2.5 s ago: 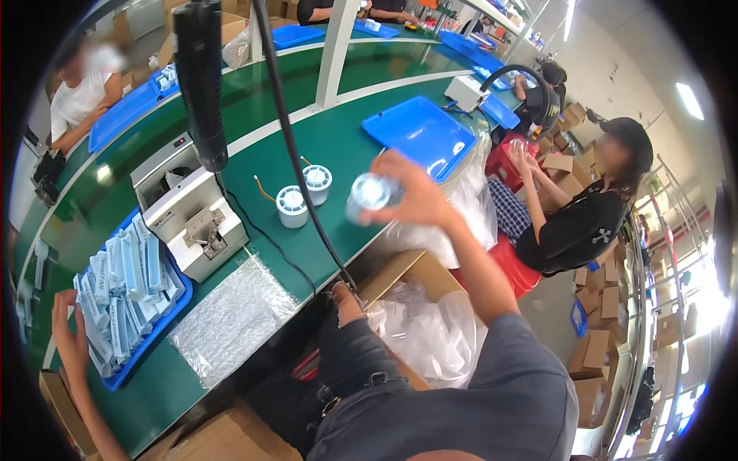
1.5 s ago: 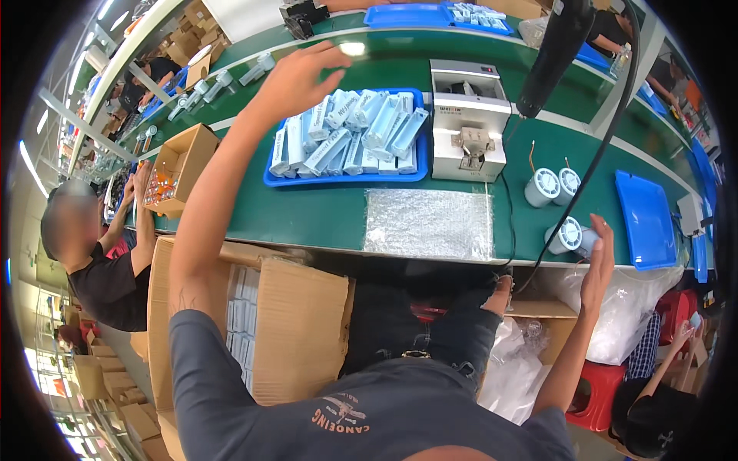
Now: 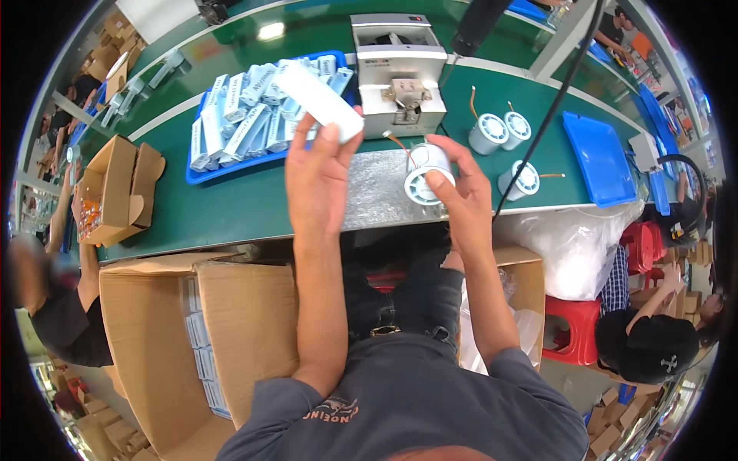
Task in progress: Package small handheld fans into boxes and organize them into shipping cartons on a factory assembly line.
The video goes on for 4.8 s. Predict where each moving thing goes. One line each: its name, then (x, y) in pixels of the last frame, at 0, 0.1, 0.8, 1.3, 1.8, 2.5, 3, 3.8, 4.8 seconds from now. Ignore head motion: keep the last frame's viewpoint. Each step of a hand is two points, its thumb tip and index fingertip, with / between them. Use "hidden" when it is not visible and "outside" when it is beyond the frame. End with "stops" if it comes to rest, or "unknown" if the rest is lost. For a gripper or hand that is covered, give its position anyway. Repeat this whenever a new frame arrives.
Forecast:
light blue round fan head: (428, 175) (425, 169) (409, 170) (410, 174) (422, 182) (424, 181) (429, 181) (423, 180) (428, 252)
light blue Speed FAN handle: (319, 101) (333, 109) (337, 124) (354, 128) (422, 136) (449, 161) (450, 158) (442, 153) (486, 223)
left hand: (327, 124)/(326, 101) (345, 130)/(341, 103) (349, 127)/(353, 120) (383, 140)/(363, 125) (443, 196)/(424, 144) (447, 205)/(431, 155) (452, 200)/(433, 165) (445, 187)/(422, 157) (467, 230)/(465, 222)
right hand: (424, 175)/(433, 136) (411, 176)/(432, 141) (387, 159)/(395, 157) (398, 159)/(402, 150) (424, 158)/(430, 137) (437, 181)/(446, 149) (439, 180)/(447, 150) (446, 188)/(454, 183) (516, 173)/(487, 171)

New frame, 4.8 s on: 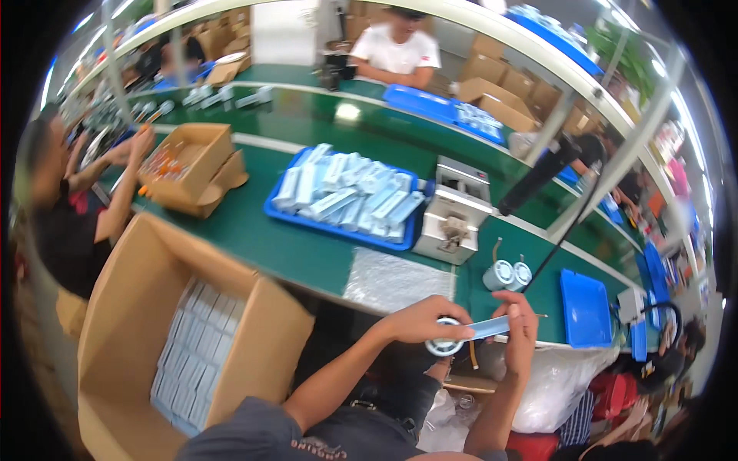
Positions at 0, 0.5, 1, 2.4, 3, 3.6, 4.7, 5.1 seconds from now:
light blue round fan head: (444, 337) (511, 364) (605, 305) (495, 152) (534, 168) hidden hidden hidden
light blue Speed FAN handle: (488, 327) (546, 342) (619, 285) (498, 167) (530, 176) hidden hidden hidden
left hand: (470, 335)/(468, 333) (488, 312)/(502, 349) (409, 342)/(407, 330) unknown
right hand: (516, 303)/(496, 299) (573, 296)/(559, 306) (635, 275)/(628, 260) (500, 167)/(501, 173) (616, 283)/(598, 279) (405, 329)/(408, 325) (456, 315)/(458, 309) (434, 310)/(431, 309)

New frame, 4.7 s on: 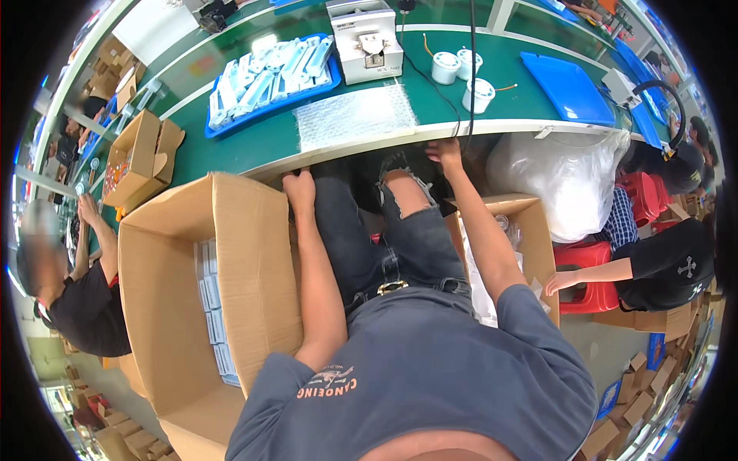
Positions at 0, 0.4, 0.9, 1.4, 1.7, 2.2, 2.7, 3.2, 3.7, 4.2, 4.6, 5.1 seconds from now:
light blue round fan head: (479, 96) (479, 96) (479, 96) (479, 96) (487, 110) (404, 127) (378, 100) (378, 100) (383, 105) (380, 98) stops
light blue Speed FAN handle: hidden hidden hidden hidden hidden hidden hidden (305, 83) (346, 81) (382, 78) (406, 83) (403, 87)
left hand: (304, 162)/(295, 158) (315, 164)/(308, 162) (351, 174)/(331, 197) (321, 88)/(328, 89) (389, 89)/(399, 91) (384, 78)/(392, 69) (323, 76)/(306, 61) (289, 60)/(286, 56) (334, 66)/(329, 51) (374, 75)/(371, 52) (395, 115)/(386, 81) (397, 114)/(388, 82)
right hand: (435, 139)/(436, 135) (410, 144)/(408, 145) (387, 187)/(389, 181) (504, 85)/(491, 106) (485, 103)/(495, 108) (395, 149)/(396, 109) (372, 110)/(363, 93) (363, 84)/(363, 80) (371, 98)/(372, 87) (379, 89)/(384, 63) (382, 89)/(395, 73) (388, 94)/(394, 74)

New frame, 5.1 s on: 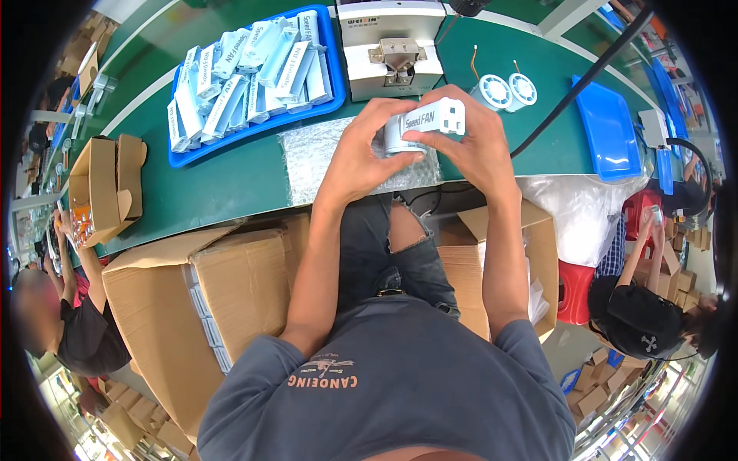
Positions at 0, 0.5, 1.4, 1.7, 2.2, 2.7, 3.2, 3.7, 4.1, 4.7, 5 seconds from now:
light blue round fan head: (401, 136) (400, 129) (390, 135) (396, 141) (414, 197) (553, 64) outside outside stops
light blue Speed FAN handle: (434, 119) (411, 95) (417, 94) (431, 101) (480, 171) (563, 27) outside outside stops
left hand: (420, 157)/(415, 108) (423, 145)/(408, 104) (417, 147)/(405, 108) (422, 159)/(414, 109) (433, 212)/(450, 168) (386, 151)/(385, 149) (384, 169)/(381, 164) (371, 142)/(368, 142) (384, 143)/(379, 142) (382, 123)/(376, 117) (382, 142)/(377, 137)
right hand: (414, 134)/(427, 106) (426, 149)/(436, 127) (434, 152)/(437, 128) (496, 130)/(436, 143) (525, 156)/(504, 144) (571, 8)/(566, 21) outside (630, 40)/(599, 4) (370, 292)/(342, 289) (362, 281)/(341, 278) (370, 290)/(340, 273)

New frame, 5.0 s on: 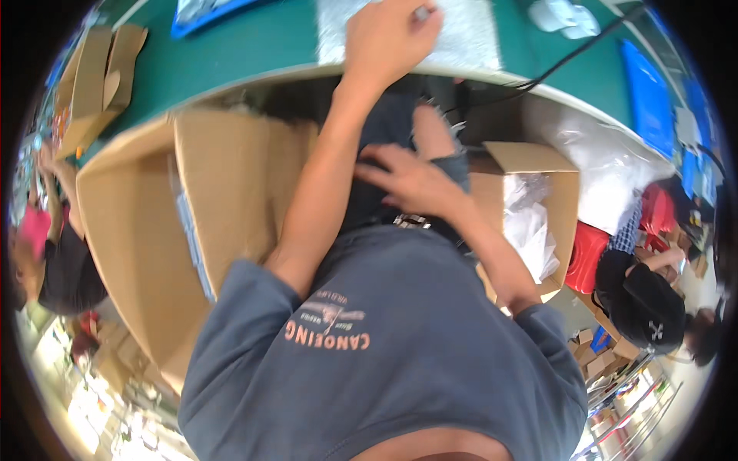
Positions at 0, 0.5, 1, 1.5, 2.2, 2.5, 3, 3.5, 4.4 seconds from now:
light blue round fan head: (580, 22) (580, 22) (583, 35) (624, 93) (451, 9) (447, 17) (459, 13) (449, 14) (448, 13)
left hand: (440, 16)/(432, 13) (429, 17)/(420, 17) (434, 25)/(432, 25) outside outside outside outside outside outside
right hand: (388, 197)/(357, 170) (395, 195)/(382, 175) (574, 25)/(581, 26) (641, 106)/(628, 75) (450, 9)/outside outside outside (462, 2)/(452, 6) (434, 8)/outside

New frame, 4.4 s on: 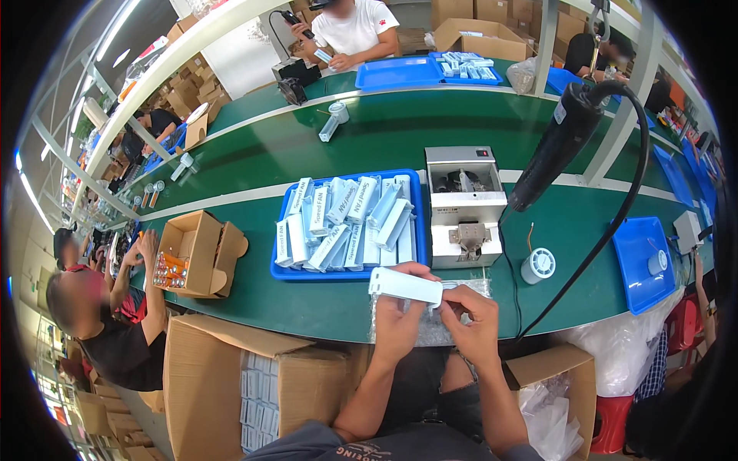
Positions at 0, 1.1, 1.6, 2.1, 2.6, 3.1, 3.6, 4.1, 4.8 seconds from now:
light blue round fan head: (453, 302) (461, 307) (465, 312) (470, 309) (468, 320) (459, 306) (456, 299) stops
light blue Speed FAN handle: (406, 287) (412, 282) (416, 289) (420, 277) (428, 276) (472, 286) (495, 278) (478, 291) (476, 280)
left hand: (430, 291)/(423, 268) (437, 293)/(435, 276) (436, 297)/(434, 279) (444, 288)/(444, 270) (447, 288)/(446, 272) (474, 309)/(471, 287) (457, 316)/(458, 285) (460, 317)/(454, 279) (465, 312)/(456, 281)
right hand: (442, 305)/(439, 299) (447, 307)/(445, 301) (449, 308)/(447, 303) (454, 300)/(453, 293) (453, 313)/(456, 300) (471, 308)/(480, 279) (489, 290)/(503, 265) (477, 302)/(485, 275) (475, 298)/(486, 270)

